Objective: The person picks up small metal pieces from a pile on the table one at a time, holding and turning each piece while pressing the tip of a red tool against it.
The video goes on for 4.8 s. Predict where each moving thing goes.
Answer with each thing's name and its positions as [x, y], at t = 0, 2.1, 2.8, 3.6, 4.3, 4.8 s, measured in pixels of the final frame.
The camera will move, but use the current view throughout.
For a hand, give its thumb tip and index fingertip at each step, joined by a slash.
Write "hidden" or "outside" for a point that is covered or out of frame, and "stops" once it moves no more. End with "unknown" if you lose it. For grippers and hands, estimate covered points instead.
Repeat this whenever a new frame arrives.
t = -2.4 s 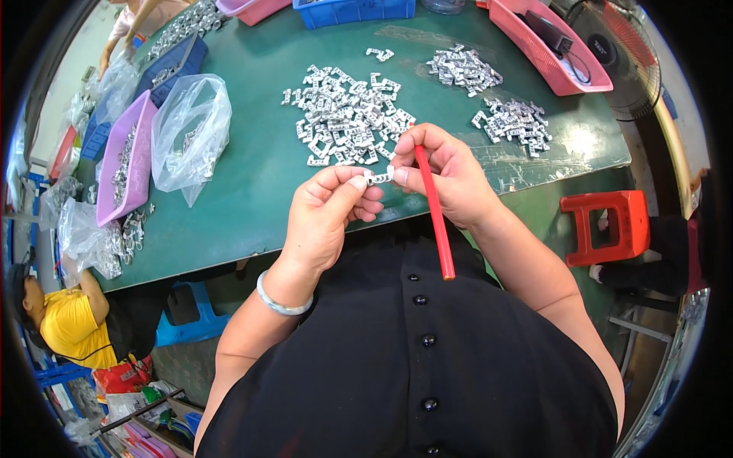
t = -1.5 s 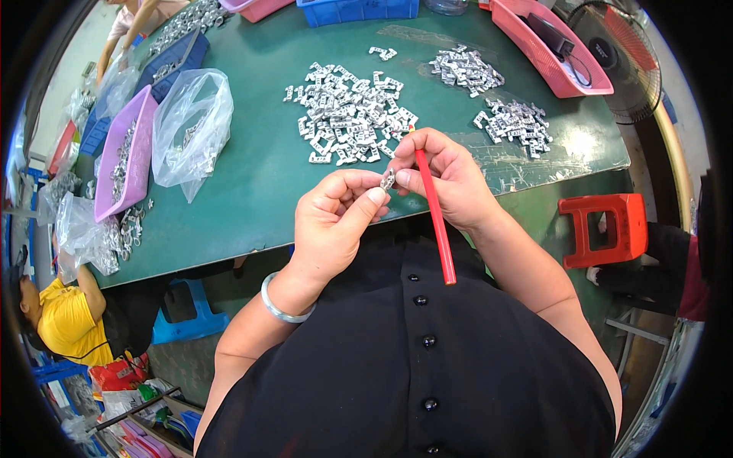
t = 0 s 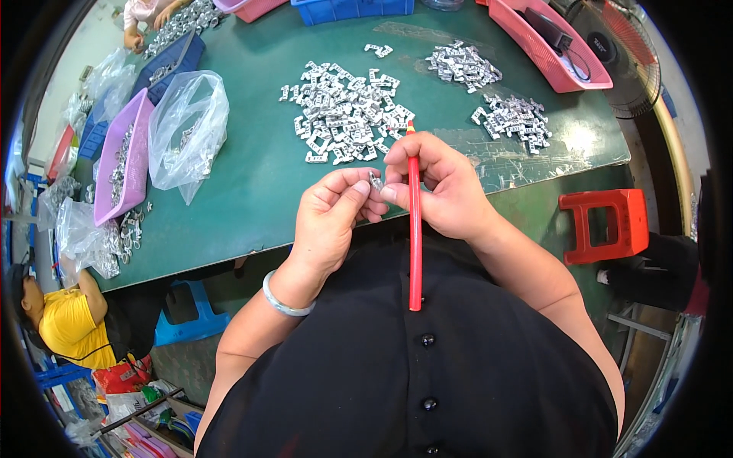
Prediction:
red marking pencil: [416, 215] [433, 209] hidden [439, 215] [442, 218] [415, 197]
small U-shaped metal piece: [376, 181] [389, 183] [385, 183] [397, 192] [397, 194] [383, 165]
left hand: [363, 181]/[376, 173] [385, 197]/[385, 188] [381, 196]/[383, 185] [392, 208]/[391, 197] [392, 209]/[388, 199] [368, 171]/[377, 165]
right hand: [388, 188]/[391, 164] [398, 176]/[393, 156] unknown

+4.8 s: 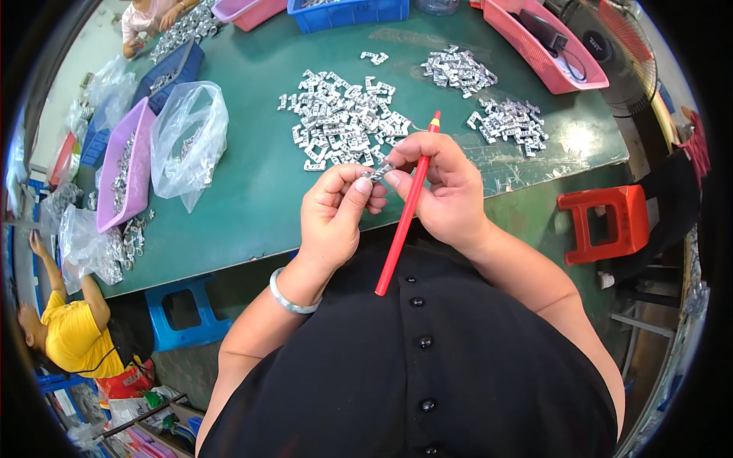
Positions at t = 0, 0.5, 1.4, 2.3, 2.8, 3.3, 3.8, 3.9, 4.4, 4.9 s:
red marking pencil: [411, 204] [402, 205] [403, 210] [420, 208] [421, 217] [412, 222] [404, 223] [405, 223] [413, 215] [431, 195]
small U-shaped metal piece: [379, 173] [377, 178] [378, 183] [379, 181] [378, 184] [372, 193] [364, 195] [365, 196] [370, 184] [255, 132]
left hand: [365, 179]/[373, 173] [365, 169]/[383, 167] [367, 173]/[381, 168] [356, 180]/[387, 172] [352, 179]/[376, 177] [358, 179]/[384, 181] [351, 182]/[376, 177] [351, 183]/[377, 178] [350, 178]/[371, 176] [239, 140]/[248, 135]
right hand: [395, 179]/[402, 151] [386, 184]/[392, 166] [388, 188]/[392, 174] [398, 188]/[407, 151] [400, 194]/[404, 157] [385, 209]/[390, 173] [378, 209]/[381, 174] [377, 210]/[382, 176] [391, 195]/[395, 162] [415, 173]/[421, 148]

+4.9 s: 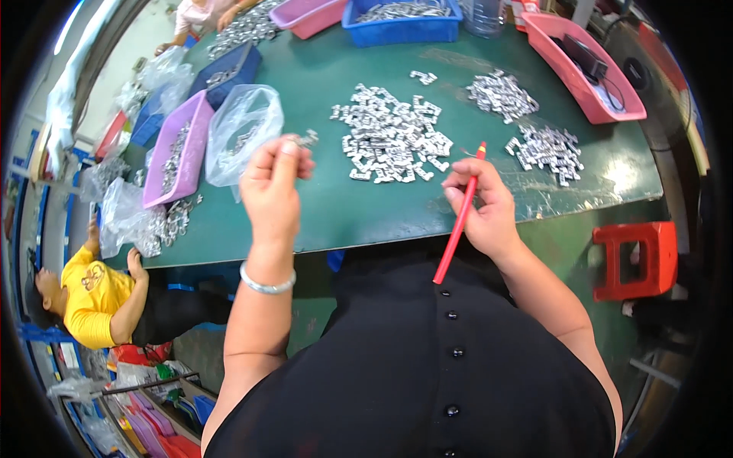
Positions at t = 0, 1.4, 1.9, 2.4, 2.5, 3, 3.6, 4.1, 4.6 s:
red marking pencil: [463, 213] [464, 212] [457, 225] [467, 227] [466, 228] [466, 226] [467, 224] [508, 198] [504, 198]
small U-shaped metal piece: hidden hidden [410, 196] [413, 201] [413, 201] [413, 200] [411, 200] [420, 220] [416, 223]
left hand: [289, 144]/[298, 140] [365, 163]/[360, 159] [396, 194]/[396, 191] [391, 199]/[400, 195] [391, 199]/[401, 195] [390, 195]/[404, 192] [408, 203]/[414, 193] [416, 217]/[426, 217] [416, 224]/[425, 222]
right hand: [450, 191]/[457, 168] [447, 188]/[451, 172] [429, 199]/[436, 175] [433, 202]/[439, 177] [433, 202]/[439, 177] [433, 200]/[439, 175] [438, 192]/[438, 173] [446, 201]/[451, 202] [442, 206]/[448, 208]

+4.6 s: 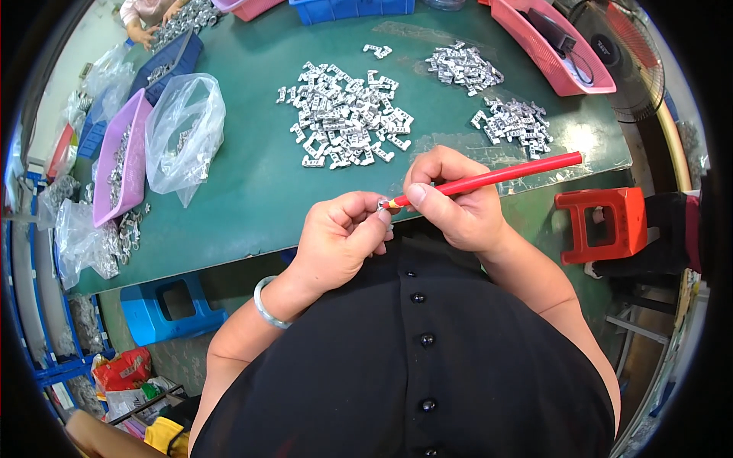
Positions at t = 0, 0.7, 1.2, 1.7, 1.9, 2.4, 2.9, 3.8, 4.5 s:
red marking pencil: [482, 180] [492, 161] [491, 177] [458, 221] [459, 215] [472, 192] [471, 191] [467, 200] [454, 223]
small U-shaped metal piece: [384, 211] [387, 214] [390, 213] [373, 189] [383, 194] [388, 195] [387, 198] [380, 192] [382, 191]
left hand: [384, 213]/[394, 209] [387, 218]/[398, 214] [389, 216]/[398, 213] [370, 188]/[377, 179] [375, 189]/[382, 185] [378, 202]/[386, 184] unknown
right hand: [414, 192]/[420, 193] [427, 165]/[430, 171] [421, 184]/[425, 188] [406, 199]/[408, 179] [405, 194]/[405, 172] [411, 184]/[407, 162] [409, 183]/[405, 163] [408, 179]/[403, 162] [397, 199]/[401, 169]

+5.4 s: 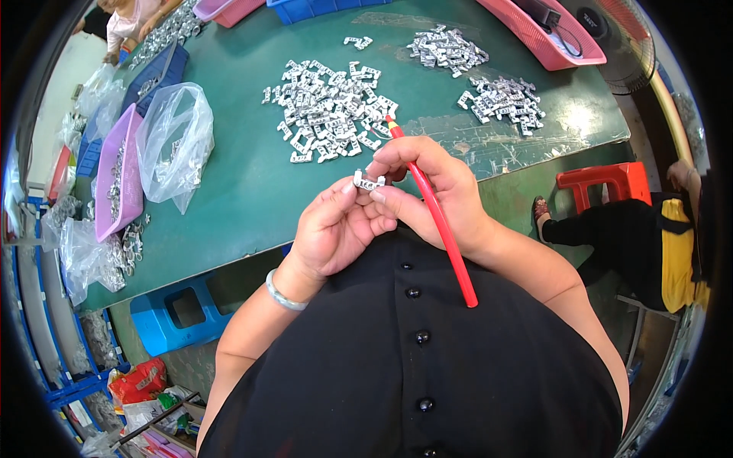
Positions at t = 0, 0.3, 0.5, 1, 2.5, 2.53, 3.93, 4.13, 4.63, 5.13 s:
red marking pencil: [438, 212] [436, 212] [435, 210] [451, 191] [482, 131] [466, 137] [419, 174] [423, 181] [425, 184] [430, 183]
left hand: [347, 180]/[381, 174] [349, 177]/[375, 179] [348, 178]/[372, 179] [340, 178]/[372, 173] [327, 175]/[338, 168] [327, 176]/[339, 168] [341, 171]/[329, 148] [345, 177]/[334, 152] [336, 178]/[328, 147] [342, 176]/[342, 157]
right hand: [384, 189]/[382, 160] [378, 195]/[379, 158] [378, 193]/[380, 153] [389, 171]/[390, 141] [465, 103]/[463, 86] [446, 112]/[443, 95] [364, 167]/[360, 137] [369, 169]/[366, 141] stops

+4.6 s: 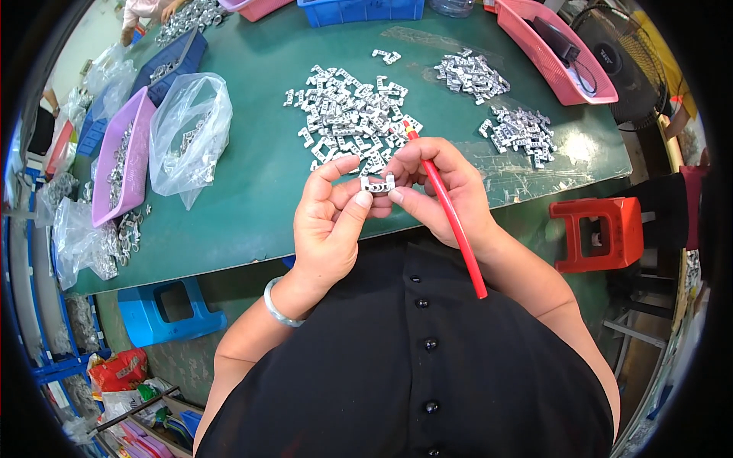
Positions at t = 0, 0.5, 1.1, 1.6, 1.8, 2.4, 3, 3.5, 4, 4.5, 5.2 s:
red marking pencil: [449, 210] [453, 209] [480, 193] [471, 202] [477, 206] [478, 206] [486, 197] [489, 183] [490, 186] [500, 199] [459, 210]
small U-shaped metal piece: [378, 185] [382, 184] [387, 190] [375, 193] [372, 195] [373, 200] [374, 196] [377, 196] [376, 196] [372, 190] [370, 176]
left hand: [362, 194]/[356, 161] [368, 192]/[368, 173] [374, 200]/[379, 194] [368, 192]/[373, 184] [368, 195]/[372, 187] [370, 203]/[373, 193] [368, 198]/[374, 183] [368, 199]/[372, 187] [371, 203]/[374, 186] [366, 198]/[370, 184] [356, 178]/[363, 169]
right hand: [398, 190]/[398, 158] [399, 190]/[400, 158] [423, 181]/[408, 170] [413, 194]/[406, 181] [412, 199]/[411, 193] [405, 200]/[409, 195] [414, 194]/[417, 191] [414, 184]/[417, 183] [416, 188]/[420, 189] [421, 203]/[427, 202] [397, 189]/[395, 163]

